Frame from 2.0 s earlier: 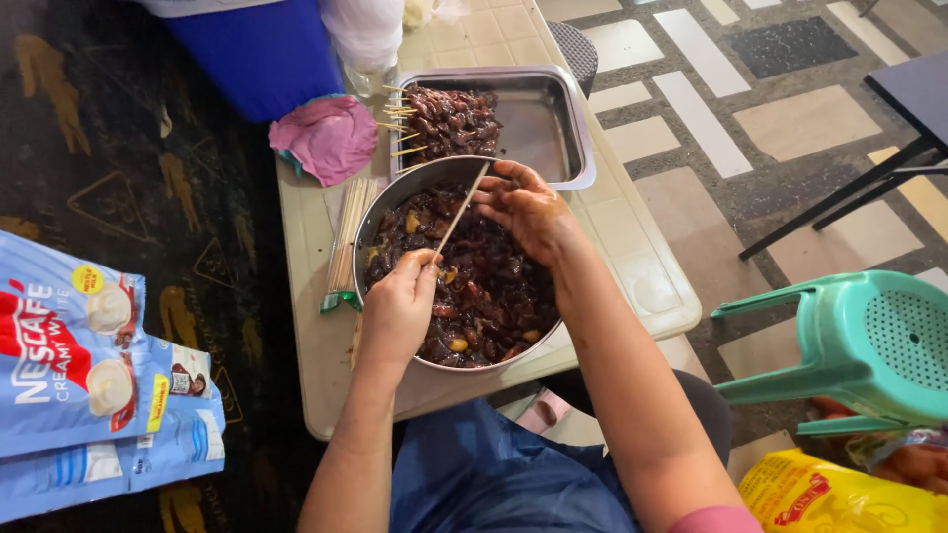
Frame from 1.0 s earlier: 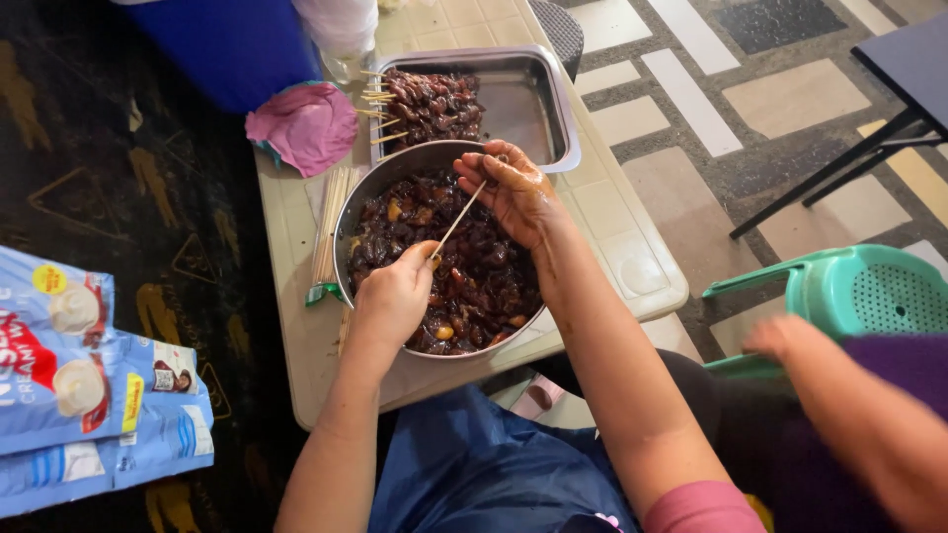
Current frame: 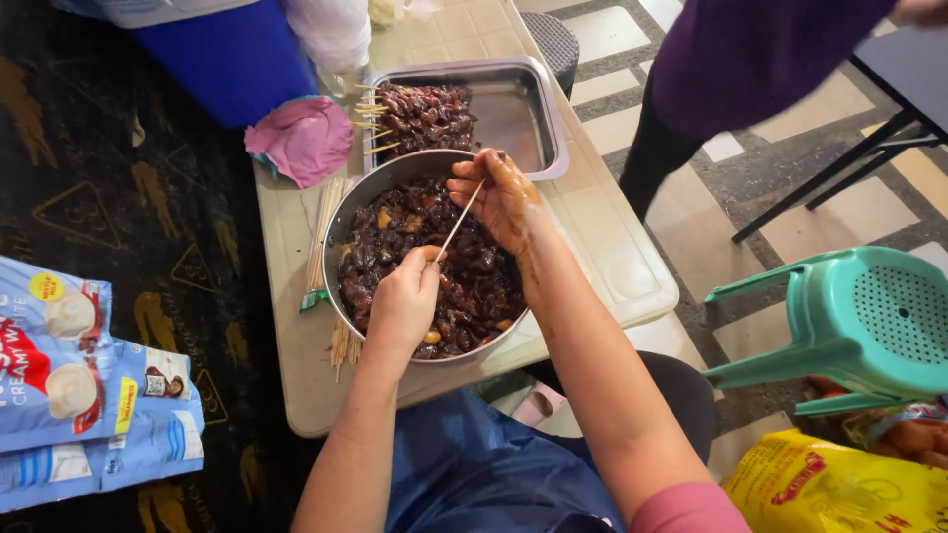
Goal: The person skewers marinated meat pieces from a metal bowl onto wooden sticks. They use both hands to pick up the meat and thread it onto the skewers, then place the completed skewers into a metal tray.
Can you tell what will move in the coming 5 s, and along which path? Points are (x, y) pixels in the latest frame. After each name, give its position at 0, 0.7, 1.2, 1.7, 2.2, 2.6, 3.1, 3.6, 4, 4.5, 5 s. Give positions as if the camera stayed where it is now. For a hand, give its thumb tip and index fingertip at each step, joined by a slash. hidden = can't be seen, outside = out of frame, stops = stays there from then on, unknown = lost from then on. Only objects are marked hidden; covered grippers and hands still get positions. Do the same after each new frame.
wooden skewer: (461, 219) (460, 222) (458, 222) (457, 223) (454, 225) (433, 180) (391, 174) (390, 176) (440, 210) (453, 220) (430, 197)
reddish marinated meat chunk: (490, 166) (486, 168) (484, 169) (480, 171) (471, 176) (427, 217) (386, 210) (383, 214) (425, 237) (434, 246) (417, 228)
left hand: (432, 266)/(443, 255) (434, 268)/(447, 256) (434, 264)/(445, 252) (434, 263)/(449, 253) (433, 262)/(450, 255) (411, 244)/(424, 243) (383, 236)/(393, 234) (377, 237)/(388, 234) (411, 257)/(420, 257) (420, 266)/(428, 262) (405, 253)/(417, 251)
right hand: (490, 150)/(478, 158) (482, 154)/(480, 153) (479, 153)/(473, 156) (478, 158)/(465, 165) (472, 162)/(457, 176) (411, 231)/(396, 222) (475, 287)/(472, 273) (441, 221)/(437, 210) (473, 182)/(465, 169) (491, 158)/(491, 145) (472, 201)/(459, 184)

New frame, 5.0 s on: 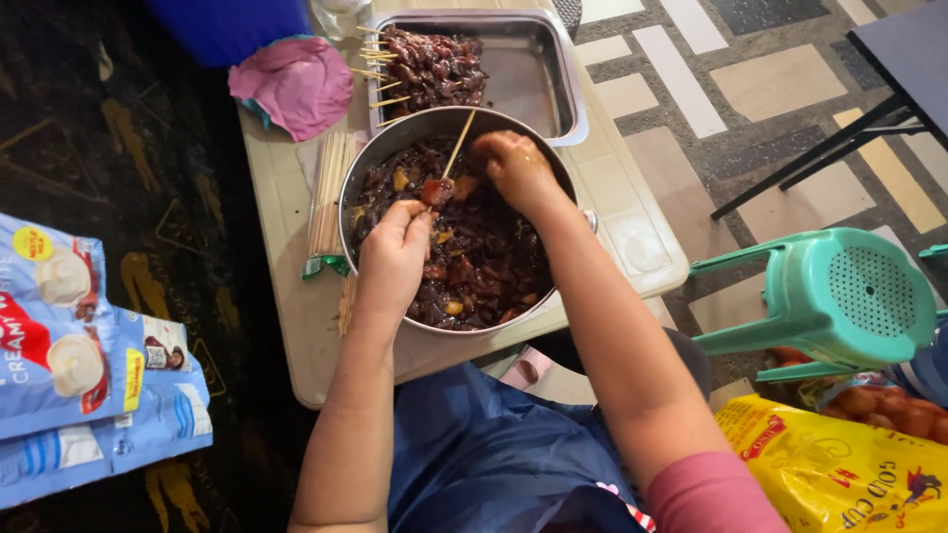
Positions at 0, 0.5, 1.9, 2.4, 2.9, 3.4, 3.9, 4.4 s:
wooden skewer: (453, 157) (450, 158) (476, 186) stops
reddish marinated meat chunk: (437, 191) (435, 191) (454, 215) (453, 212) stops
left hand: (424, 218)/(436, 216) (423, 217)/(433, 215) (437, 233)/(443, 228) stops
right hand: (482, 164)/(468, 145) (477, 187)/(471, 177) (523, 117)/(532, 101) (499, 138)/(508, 111) (501, 132)/(505, 119) (501, 126)/(502, 123) (498, 125)/(497, 126) (515, 118)/(504, 119)

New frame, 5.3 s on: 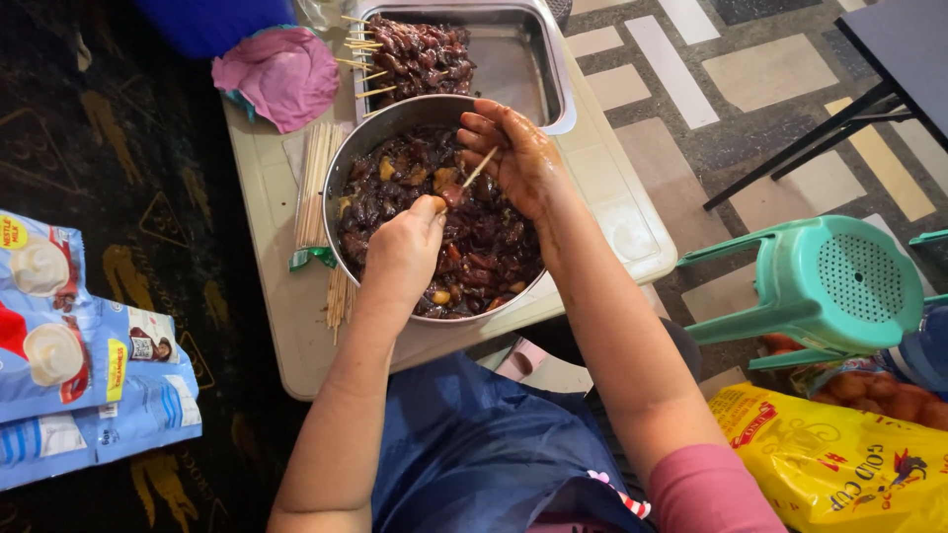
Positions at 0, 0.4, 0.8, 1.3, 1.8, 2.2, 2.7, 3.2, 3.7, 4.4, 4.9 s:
wooden skewer: (474, 175) (474, 172) (472, 172) (472, 170) (470, 171) (477, 164) (478, 172) (468, 173) (476, 176) (468, 174) (476, 133)
dark marinated meat piece: (501, 139) (500, 132) (497, 129) (495, 133) (487, 136) (492, 133) (488, 142) (484, 143) (488, 146) (476, 155) (456, 174)
right hand: (500, 110)/(480, 103) (505, 114)/(496, 97) (508, 112)/(493, 108) (502, 111)/(493, 115) (493, 113)/(481, 118) (503, 110)/(483, 115) (493, 119)/(479, 125) (494, 118)/(476, 124) (500, 116)/(478, 122) (485, 124)/(466, 129) (456, 149)/(440, 154)

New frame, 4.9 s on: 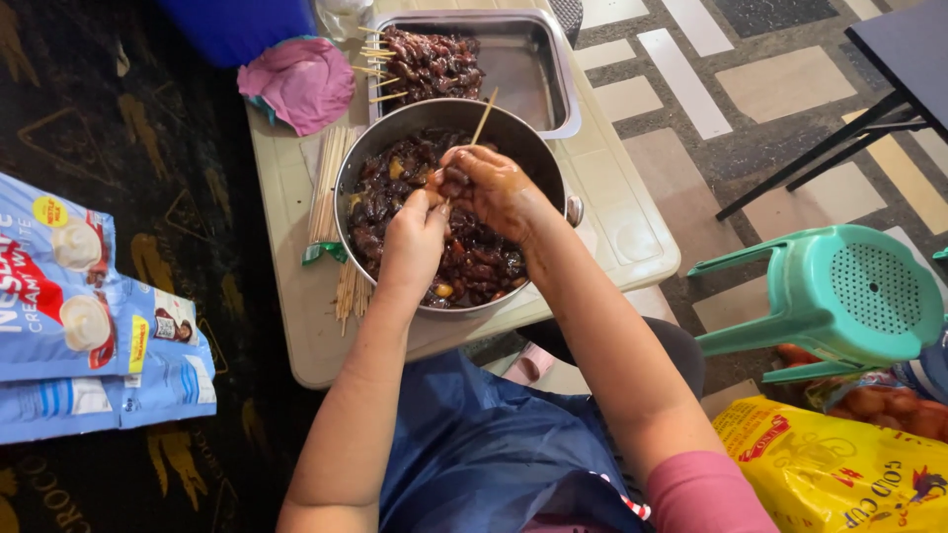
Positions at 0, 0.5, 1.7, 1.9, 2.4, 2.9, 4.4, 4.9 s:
wooden skewer: (476, 136) (436, 113) (441, 116) (411, 130) (427, 115) (432, 115) (443, 172) (450, 177)
reddish marinated meat chunk: (447, 187) (421, 177) (426, 179) (398, 185) (410, 174) (417, 171) (413, 216) (421, 217)
dark marinated meat piece: (456, 175) (425, 157) (431, 160) (404, 169) (417, 159) (420, 154) (422, 204) (429, 206)
left hand: (440, 208)/(447, 207) (419, 197)/(429, 196) (419, 200)/(419, 190) (400, 209)/(395, 198) (413, 194)/(412, 186) (410, 193)/(414, 184) (399, 234)/(397, 228) (402, 237)/(401, 233)
right hand: (456, 151)/(441, 156) (456, 200)/(447, 178) (476, 181)/(477, 175) (459, 177)/(464, 175) (422, 193)/(413, 157) (450, 188)/(450, 166) (491, 108)/(482, 102) (485, 114)/(485, 108)

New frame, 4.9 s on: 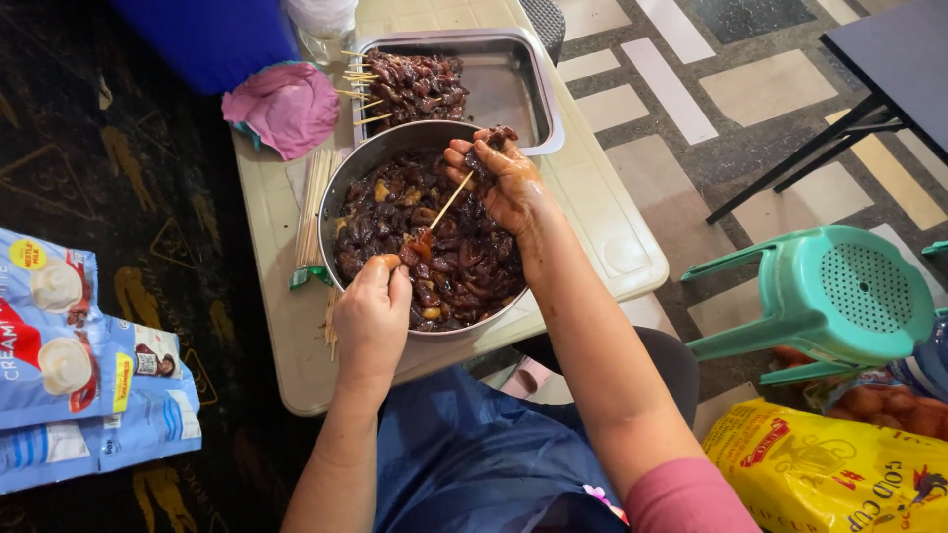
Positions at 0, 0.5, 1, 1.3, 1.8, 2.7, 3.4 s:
long dark marinated meat strip: (487, 145) (478, 148) (468, 151) (463, 153) (469, 152) (480, 155) (482, 160)
left hand: (399, 270)/(398, 265) (404, 268)/(402, 266) (415, 272)/(408, 268) (412, 270)/(410, 269) (423, 273)/(418, 272) (419, 272)/(419, 269) (427, 269)/(428, 267)
right hand: (478, 142)/(478, 136) (473, 141)/(470, 141) (460, 145)/(460, 148) (457, 148)/(455, 154) (467, 139)/(459, 149) (476, 136)/(467, 147) (481, 129)/(465, 147)

